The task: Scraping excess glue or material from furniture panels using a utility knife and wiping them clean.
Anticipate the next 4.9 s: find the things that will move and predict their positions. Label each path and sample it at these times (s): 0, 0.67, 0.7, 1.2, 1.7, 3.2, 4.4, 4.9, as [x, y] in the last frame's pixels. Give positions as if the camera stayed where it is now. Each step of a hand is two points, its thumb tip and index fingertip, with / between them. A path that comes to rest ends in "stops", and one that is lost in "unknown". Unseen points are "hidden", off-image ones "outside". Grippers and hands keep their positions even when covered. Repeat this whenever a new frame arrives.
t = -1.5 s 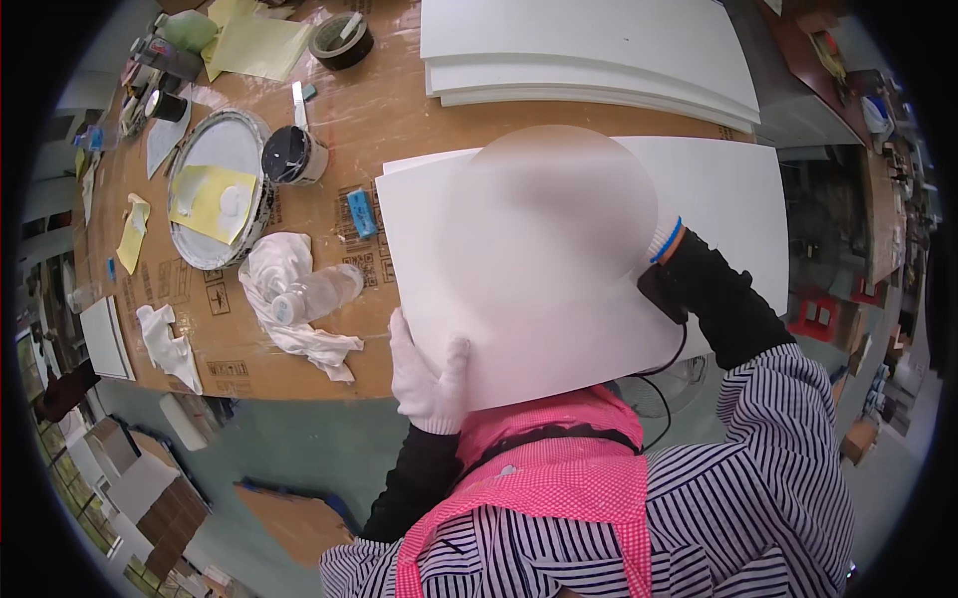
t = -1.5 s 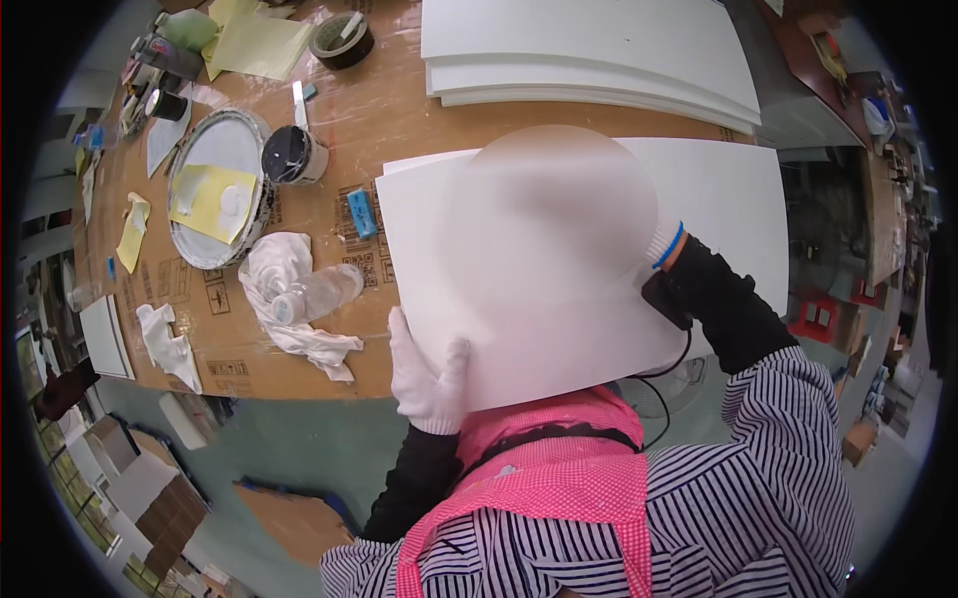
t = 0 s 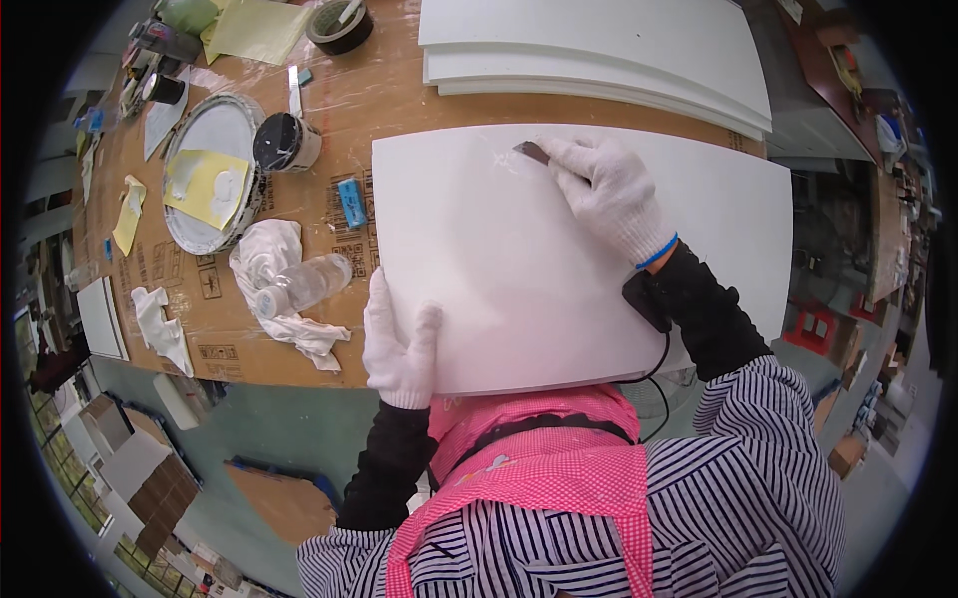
metal utility knife blade: [537, 154] [538, 158] [539, 157] [532, 160] [531, 162] [588, 108] [542, 208] [556, 149]
glossy white furniture panel: [591, 254] [589, 254] [589, 253] [586, 253] [586, 253] [599, 242] [604, 240] [611, 236]
left hand: [426, 309]/[376, 271] [430, 307]/[377, 271] [429, 307]/[377, 272] [423, 311]/[375, 272] [428, 309]/[376, 273] [416, 289]/[368, 250] [422, 278]/[380, 237] [424, 280]/[383, 240]
right hand: [560, 173]/[537, 149] [557, 171]/[545, 151] [558, 171]/[545, 152] [560, 171]/[547, 151] [556, 169]/[542, 154] [598, 119]/[600, 115] [578, 195]/[547, 185] [575, 174]/[546, 161]

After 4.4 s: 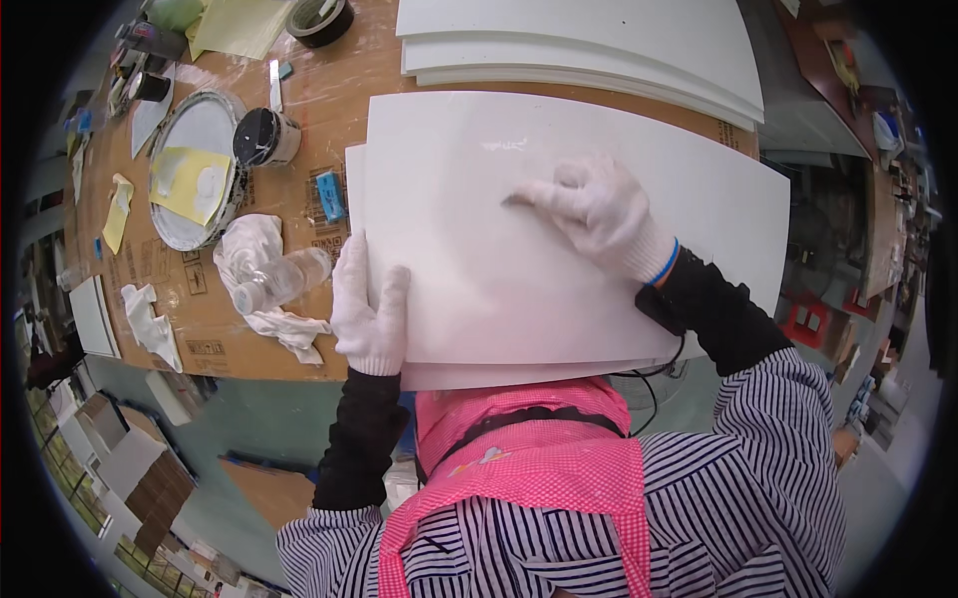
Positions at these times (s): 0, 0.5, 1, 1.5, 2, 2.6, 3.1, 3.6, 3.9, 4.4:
metal utility knife blade: [518, 200] [533, 139] [522, 211] [526, 150] [527, 196] [527, 239] [542, 158] [536, 174] [547, 157] [528, 195]
left hand: [398, 272]/[357, 231] [400, 274]/[359, 234] [397, 273]/[359, 237] [400, 272]/[360, 233] [401, 271]/[362, 232] [402, 271]/[363, 234] outside outside outside outside
right hand: [556, 186]/[523, 176] [554, 165]/[522, 152] [562, 195]/[525, 185] [565, 178]/[522, 162] [563, 195]/[525, 183] [570, 209]/[531, 202] [570, 181]/[536, 160] [571, 191]/[538, 165] [574, 179]/[547, 148] [545, 194]/[535, 181]

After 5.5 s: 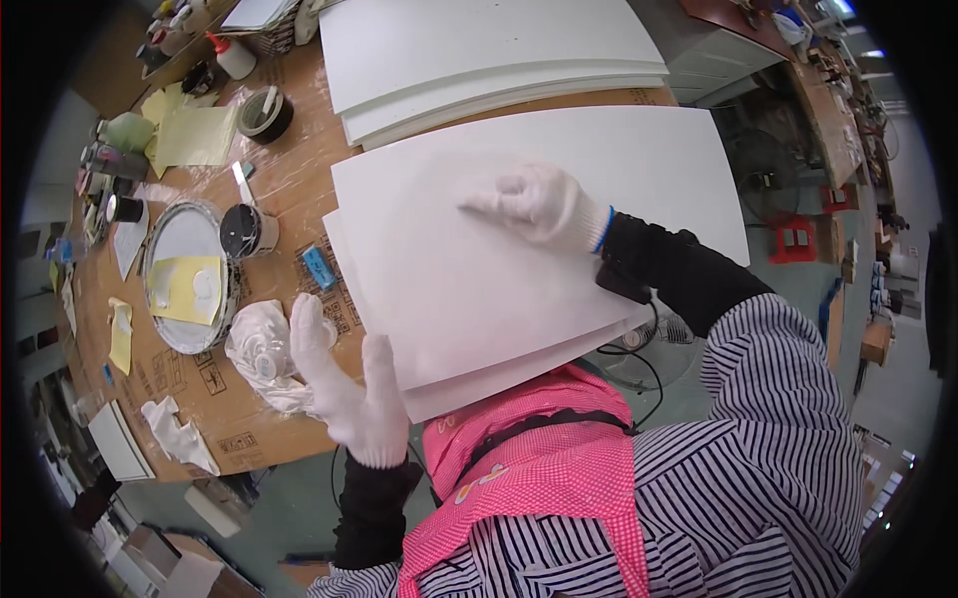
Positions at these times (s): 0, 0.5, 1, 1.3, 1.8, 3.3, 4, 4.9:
metal utility knife blade: [472, 208] [467, 152] [469, 207] [464, 167] [464, 203] [518, 89] [546, 54] [488, 139]
left hand: [376, 345]/[324, 303] [417, 316]/[349, 296] stops
right hand: [499, 202]/[471, 191] [495, 178]/[460, 161] [498, 191]/[464, 187] [490, 159]/[457, 148] [502, 189]/[467, 178] [528, 86]/[534, 92] [556, 55]/[560, 65] [507, 138]/[502, 129]

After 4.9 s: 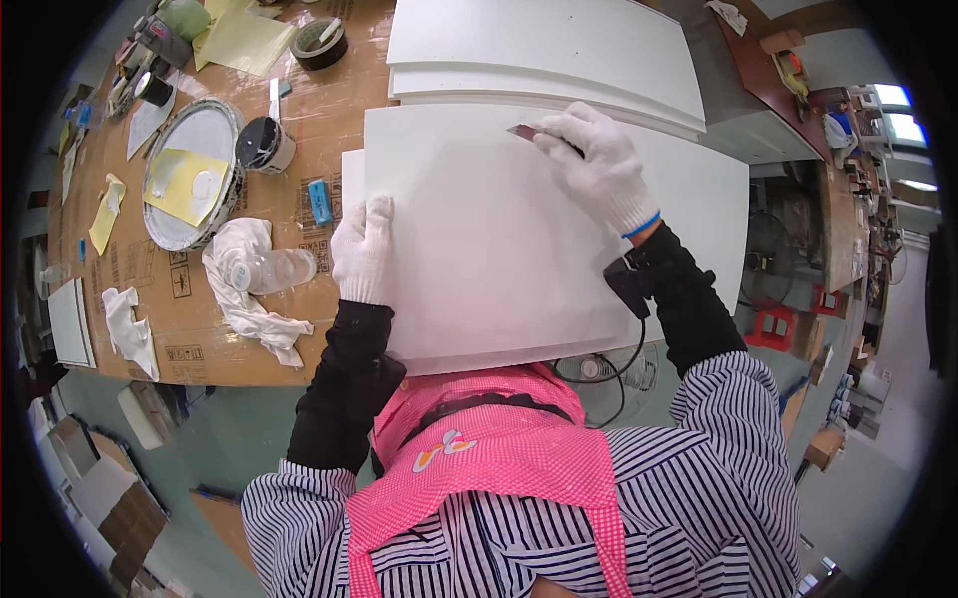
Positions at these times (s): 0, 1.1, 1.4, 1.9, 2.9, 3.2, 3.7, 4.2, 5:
metal utility knife blade: [527, 133] [522, 196] [528, 169] [516, 181] [514, 201] [510, 195] [528, 143] [507, 238] [526, 166]
right hand: [544, 138]/[542, 129] [544, 188]/[530, 169] [542, 191]/[527, 172] [539, 186]/[520, 174] [532, 204]/[511, 196] [524, 201]/[501, 187] [540, 171]/[521, 157] [534, 216]/[504, 204] [539, 190]/[520, 171]

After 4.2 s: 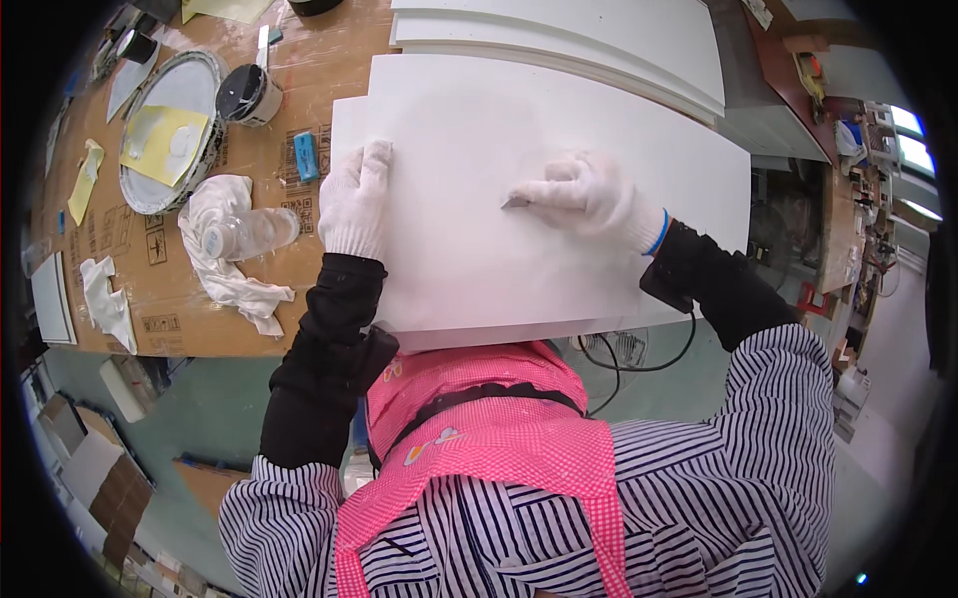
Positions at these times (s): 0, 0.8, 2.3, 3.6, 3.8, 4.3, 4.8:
metal utility knife blade: [516, 203] [544, 127] [528, 312] [613, 308] [610, 303] [610, 301] [503, 307]
clear plastic bottle with white cap: [251, 235] [251, 235] [251, 235] [375, 318] [385, 314] [387, 321] [389, 337]
glossy white furniture panel: [563, 193] [553, 193] [551, 204] stops
left hand: [378, 142]/[380, 156] [376, 133]/[376, 143] [382, 154]/[342, 153] [353, 323]/[363, 269] [362, 331]/[372, 270] [361, 336]/[376, 283] [376, 345]/[390, 303]
right hand: [548, 182]/[515, 166] [556, 155]/[537, 131] [531, 325]/[530, 316] [609, 317]/[622, 304] [607, 313]/[618, 300] [604, 313]/[617, 298] [506, 324]/[514, 305]

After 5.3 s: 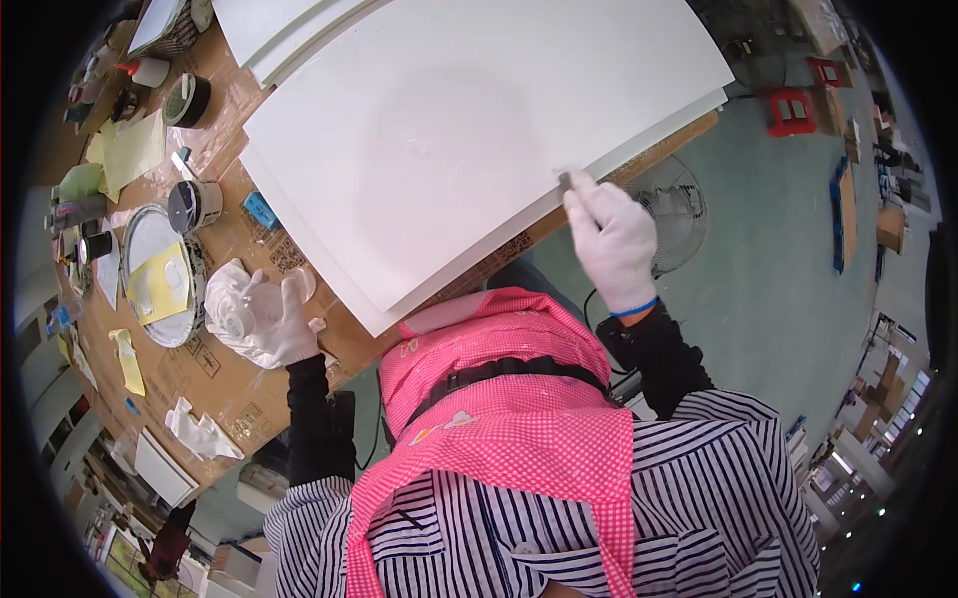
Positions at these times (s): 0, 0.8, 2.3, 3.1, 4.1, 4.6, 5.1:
metal utility knife blade: [566, 181] [479, 230] [512, 202] stops
left hand: [287, 280]/[251, 278] [319, 275]/[282, 267] [321, 276]/[283, 268] [311, 278]/[282, 269] [319, 274]/[282, 268] stops
right hand: [569, 195]/[566, 176] [500, 235]/[493, 215] [517, 216]/[517, 194] stops

